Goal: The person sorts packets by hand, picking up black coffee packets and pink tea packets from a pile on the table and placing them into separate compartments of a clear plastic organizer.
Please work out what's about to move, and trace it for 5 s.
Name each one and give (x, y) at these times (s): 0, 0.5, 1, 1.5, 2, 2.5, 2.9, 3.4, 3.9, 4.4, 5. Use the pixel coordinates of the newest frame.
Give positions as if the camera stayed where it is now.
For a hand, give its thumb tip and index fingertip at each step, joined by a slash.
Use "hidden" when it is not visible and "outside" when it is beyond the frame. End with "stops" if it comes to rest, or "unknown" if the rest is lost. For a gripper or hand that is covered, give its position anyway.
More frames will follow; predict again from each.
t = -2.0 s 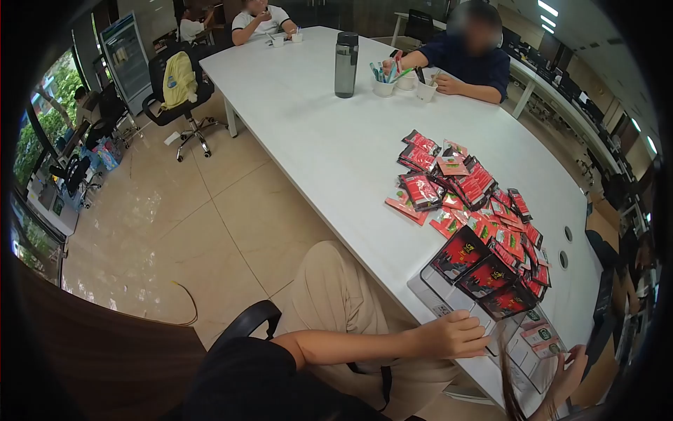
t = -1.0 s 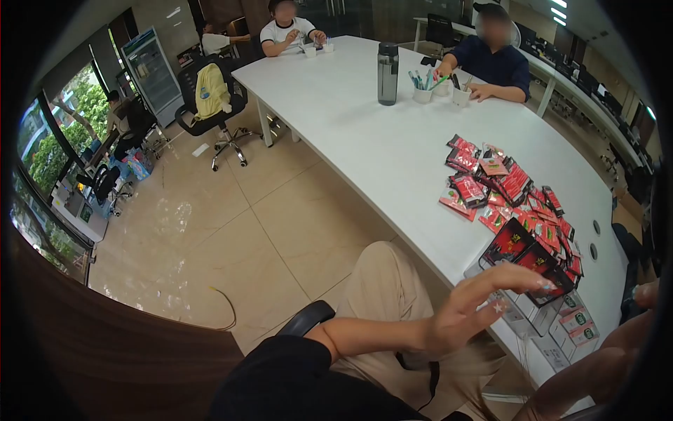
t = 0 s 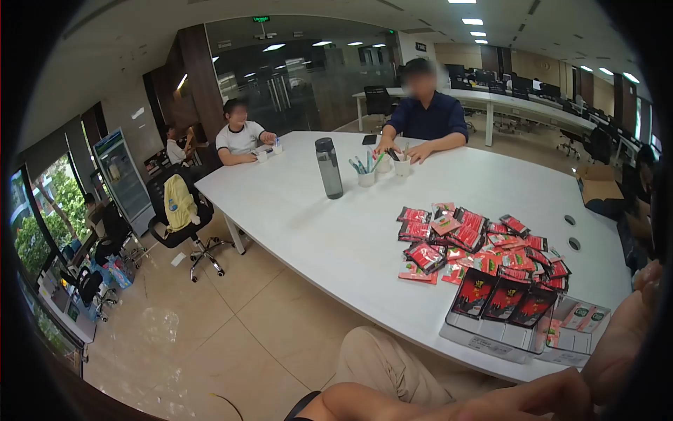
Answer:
black and red coffee packet: (468, 229) (468, 229) (468, 229) (468, 229) (468, 229) (463, 226) (465, 225) (484, 231) (504, 219) (467, 292) (463, 296)
black and red coffee packet: (426, 256) (426, 256) (426, 256) (431, 255) (426, 253) (424, 228) (427, 233) stops

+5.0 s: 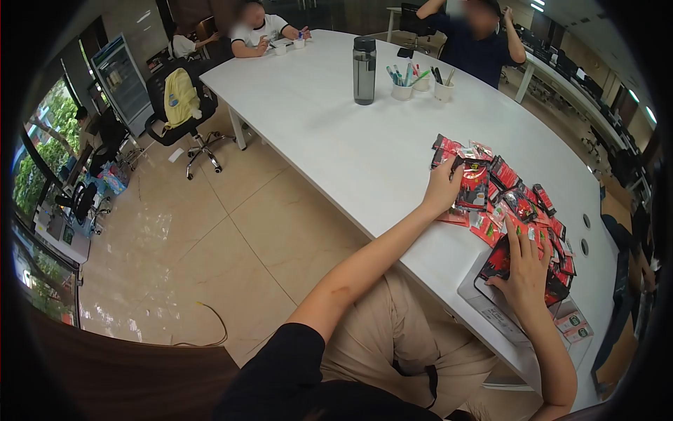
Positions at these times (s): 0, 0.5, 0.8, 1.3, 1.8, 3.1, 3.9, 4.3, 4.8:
black and red coffee packet: (472, 182) (472, 183) (463, 184) (477, 305) (499, 311) (524, 287) (525, 283) stops
black and red coffee packet: hidden hidden hidden (462, 313) (459, 319) outside (448, 229) stops
left hand: (462, 166)/(460, 167) (462, 165)/(460, 166) (447, 167)/(450, 165) (457, 299)/(472, 280) (459, 337)/(470, 301) outside (451, 220)/(460, 218) (459, 228)/(466, 228) (462, 238)/(465, 228)
right hand: (493, 286)/(512, 218) (497, 280)/(512, 221) (494, 281)/(515, 221) (474, 313)/(493, 284) (488, 322)/(505, 307) (530, 297)/(536, 284) (531, 291)/(541, 280) (531, 291)/(542, 275) (519, 299)/(543, 249)

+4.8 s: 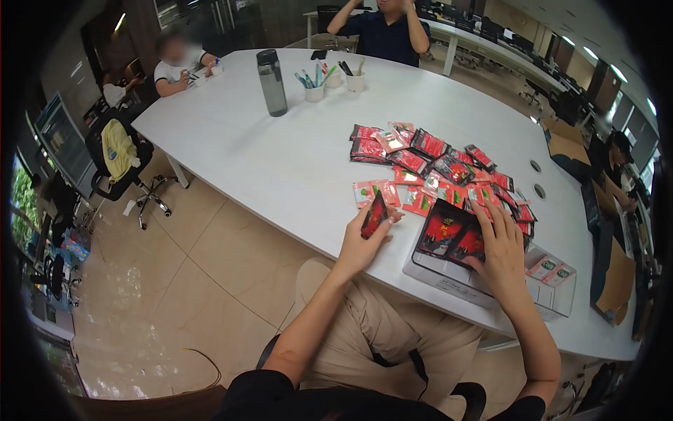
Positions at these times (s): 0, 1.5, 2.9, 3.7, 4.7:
black and red coffee packet: (470, 243) (470, 262) (470, 262) (476, 248) (466, 262)
black and red coffee packet: (374, 215) (449, 366) (505, 262) (507, 257) (501, 260)
left hand: (388, 218)/(390, 207) (429, 364)/(457, 350) (439, 241)/(471, 200) (451, 244)/(474, 199) (393, 148)/(397, 145)
right hand: (472, 262)/(479, 205) (454, 377)/(457, 367) (466, 295)/(470, 291) (470, 288)/(479, 269) (471, 293)/(482, 281)

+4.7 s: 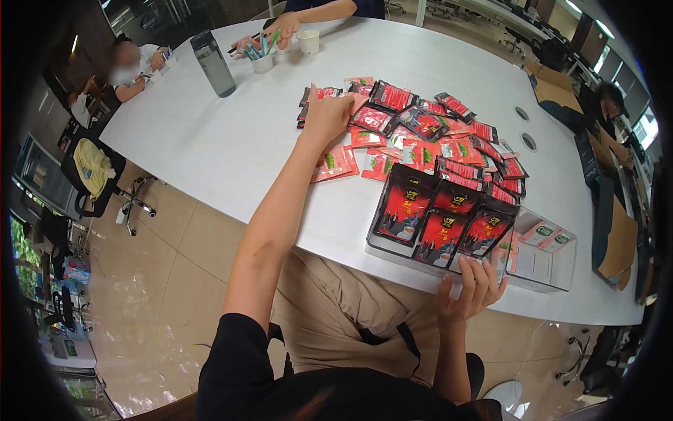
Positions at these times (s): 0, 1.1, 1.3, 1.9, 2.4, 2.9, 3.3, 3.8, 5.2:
bunch of pale pink tea packets: (353, 103) (340, 153) (340, 153) (407, 137) (402, 135) (380, 155) (428, 318) (411, 311) (296, 166)
left hand: (347, 108)/(352, 103) (342, 173)/(340, 152) (337, 163)/(336, 149) (395, 158)/(413, 133) (397, 143)/(406, 132) (357, 165)/(368, 136) (400, 320)/(421, 298) (384, 310)/(395, 287) (294, 171)/(301, 166)
right hand: (449, 274)/(462, 259) (449, 274)/(461, 260) (448, 275)/(460, 261) (450, 277)/(457, 262) (450, 277)/(456, 262) (448, 277)/(457, 264) (415, 324)/(448, 314) (428, 330)/(457, 305) outside

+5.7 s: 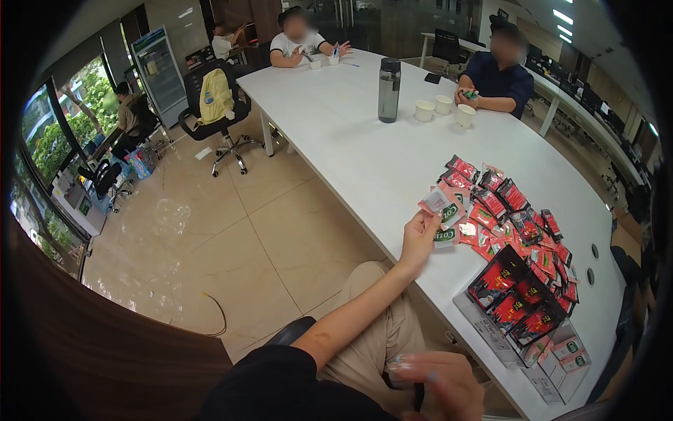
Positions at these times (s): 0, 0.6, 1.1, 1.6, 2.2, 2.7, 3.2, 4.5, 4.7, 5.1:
bunch of pale pink tea packets: (444, 210) (444, 212) (445, 215) (458, 212) (525, 224) (524, 230) (524, 230) (524, 230) (524, 230) hidden
coral Cozy tea packets: hidden hidden hidden (488, 238) (488, 238) (481, 230) (495, 216) (480, 202) (464, 208) (430, 250)
coral Cozy tea packet: hidden hidden hidden hidden hidden hidden hidden hidden (454, 182) (419, 228)
left hand: (438, 215)/(443, 214) (438, 215)/(442, 214) (437, 215)/(441, 215) (451, 208)/(452, 210) (520, 214)/(518, 190) (468, 245)/(480, 217) (476, 224)/(486, 214) (459, 204)/(461, 201) (443, 196)/(449, 198) (414, 252)/(423, 244)
right hand: (410, 407)/(401, 388) outside unknown

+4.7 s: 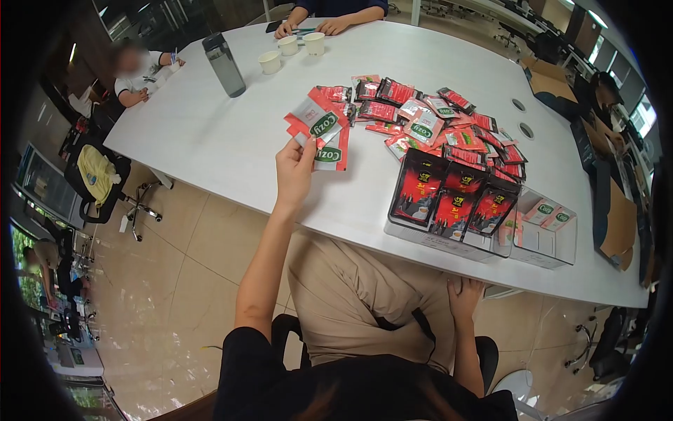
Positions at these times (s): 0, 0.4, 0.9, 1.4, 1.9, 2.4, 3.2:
coral Cozy tea packets: (326, 144) (303, 220) (383, 305) (294, 216) (314, 182) (322, 178) (370, 169)
coral Cozy tea packet: (316, 118) (299, 187) (412, 269) (512, 248) (535, 234) (540, 230) (523, 231)
left hand: (311, 139)/(320, 136) (308, 215)/(314, 201) (404, 304)/(406, 284) (322, 215)/(319, 203) (331, 187)/(326, 167) (332, 188)/(329, 161) (339, 179)/(343, 162)
right hand: (452, 282)/(463, 272) (411, 305)/(417, 299) (415, 277)/(441, 259) (510, 261)/(530, 245) (539, 245)/(548, 238) (544, 240)/(551, 230) (526, 237)/(526, 222)

